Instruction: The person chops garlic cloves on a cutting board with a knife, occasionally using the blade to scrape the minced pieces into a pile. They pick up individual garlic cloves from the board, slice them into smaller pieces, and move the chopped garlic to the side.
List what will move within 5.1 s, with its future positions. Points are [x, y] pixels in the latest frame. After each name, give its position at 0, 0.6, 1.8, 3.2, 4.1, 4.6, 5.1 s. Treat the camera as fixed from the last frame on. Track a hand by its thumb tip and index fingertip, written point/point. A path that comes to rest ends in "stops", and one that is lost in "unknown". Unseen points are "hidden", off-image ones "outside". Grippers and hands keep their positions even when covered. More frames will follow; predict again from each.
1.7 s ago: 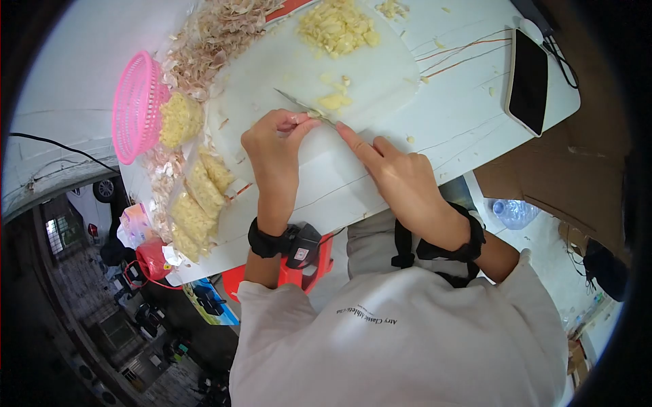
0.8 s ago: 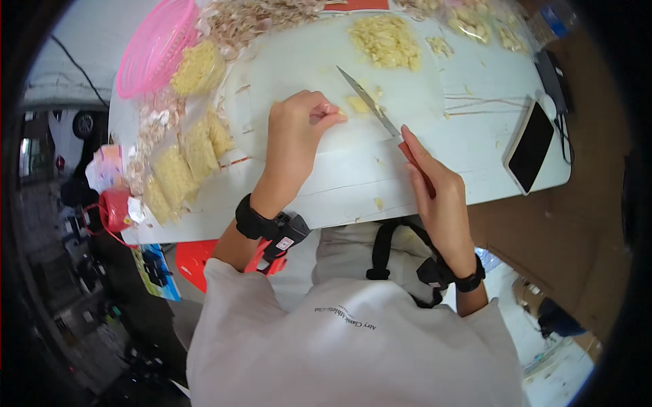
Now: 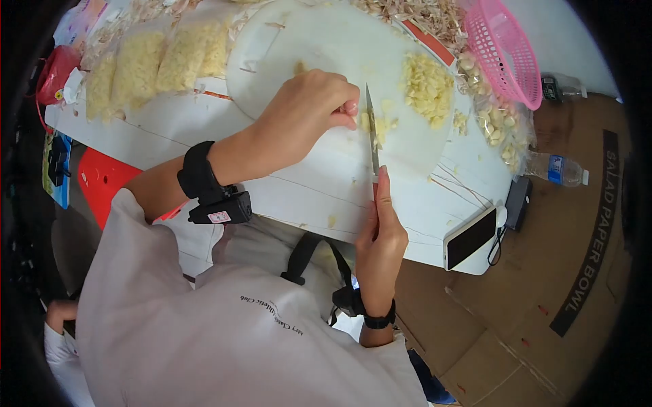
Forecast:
red-handled knife: [375, 163] [388, 167] [387, 167] [382, 172] [417, 168] [409, 159] [421, 173]
peeled garlic clove: hidden hidden hidden hidden [352, 109] [351, 116] [362, 119]
small bunch of garlic slices: [375, 124] [375, 124] [375, 124] [375, 124] [418, 116] hidden hidden
left hand: [350, 120]/[340, 112] [351, 121]/[340, 112] [353, 121]/[342, 112] [347, 118]/[346, 106] [348, 116]/[345, 103] [350, 124]/[349, 110] [354, 123]/[356, 114]
right hand: [372, 211]/[387, 167] [386, 212]/[401, 174] [384, 209]/[399, 173] [379, 214]/[398, 178] [416, 206]/[431, 172] [411, 202]/[429, 164] [417, 211]/[440, 177]

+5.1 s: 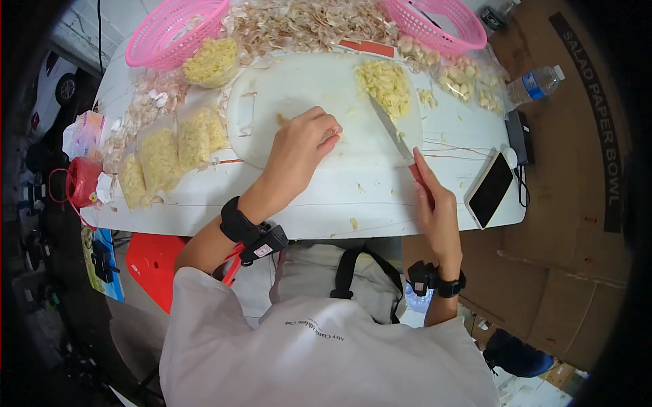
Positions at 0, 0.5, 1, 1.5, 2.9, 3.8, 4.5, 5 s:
red-handled knife: [404, 153] [374, 173] [369, 172] [363, 163] [364, 165] [373, 170] [368, 168] [359, 161]
right hand: [419, 185]/[419, 147] [387, 212]/[389, 173] [388, 217]/[383, 178] [383, 212]/[373, 171] [381, 210]/[376, 171] [387, 205]/[387, 167] [382, 206]/[380, 163] [379, 200]/[371, 164]

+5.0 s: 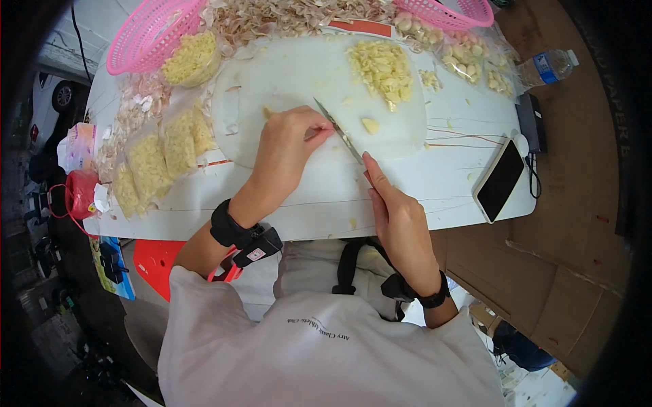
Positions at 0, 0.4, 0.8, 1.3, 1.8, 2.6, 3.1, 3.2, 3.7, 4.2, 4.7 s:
red-handled knife: [356, 155] [388, 162] [375, 165] [392, 155] [381, 154] [376, 154] stops
left hand: [327, 131]/[326, 126] [326, 132]/[323, 122] [329, 133]/[323, 123] [330, 132]/[323, 127] [314, 126]/[348, 93] [306, 129]/[353, 100] [303, 133]/[344, 108] [303, 132]/[345, 106] [306, 131]/[352, 103] [307, 130]/[356, 100] [308, 133]/[350, 105]
right hand: [379, 196]/[369, 157] [397, 203]/[400, 163] [392, 207]/[388, 165] [407, 196]/[407, 156] [397, 191]/[392, 152] [391, 191]/[389, 150] [389, 196]/[380, 158] [391, 193]/[381, 155] stops

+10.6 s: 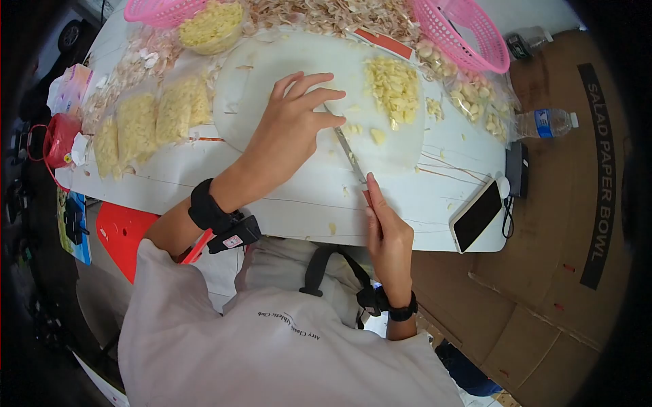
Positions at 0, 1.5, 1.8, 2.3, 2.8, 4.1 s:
red-handled knife: [357, 168] [384, 169] [396, 172] [397, 171] [394, 170] [402, 170]
left hand: [303, 125]/[341, 121] [316, 132]/[378, 116] [329, 130]/[392, 119] [334, 129]/[384, 119] [335, 129]/[383, 120] [340, 128]/[400, 116]
right hand: [368, 212]/[373, 173] [388, 211]/[399, 175] [401, 209]/[410, 174] [404, 208]/[411, 173] [402, 209]/[407, 173] [406, 208]/[414, 173]

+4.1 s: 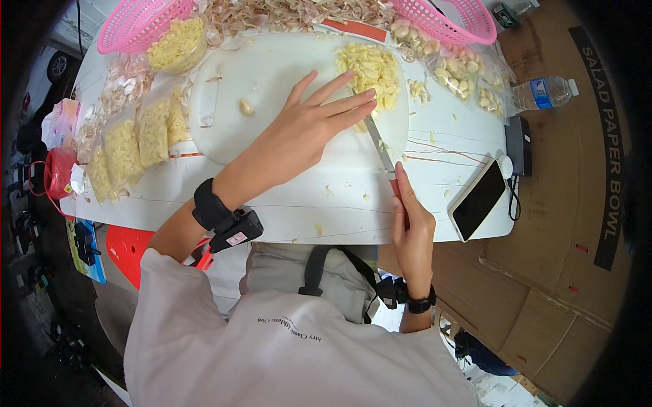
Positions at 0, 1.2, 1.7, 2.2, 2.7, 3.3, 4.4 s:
red-handled knife: [386, 161] [374, 161] stops
left hand: [314, 125]/[374, 104] [310, 130]/[367, 111] [307, 132]/[368, 112] [305, 136]/[363, 114] [306, 132]/[362, 114] [303, 133]/[362, 112] [309, 133]/[369, 114]
right hand: [396, 201]/[399, 163] [388, 203]/[387, 165] stops

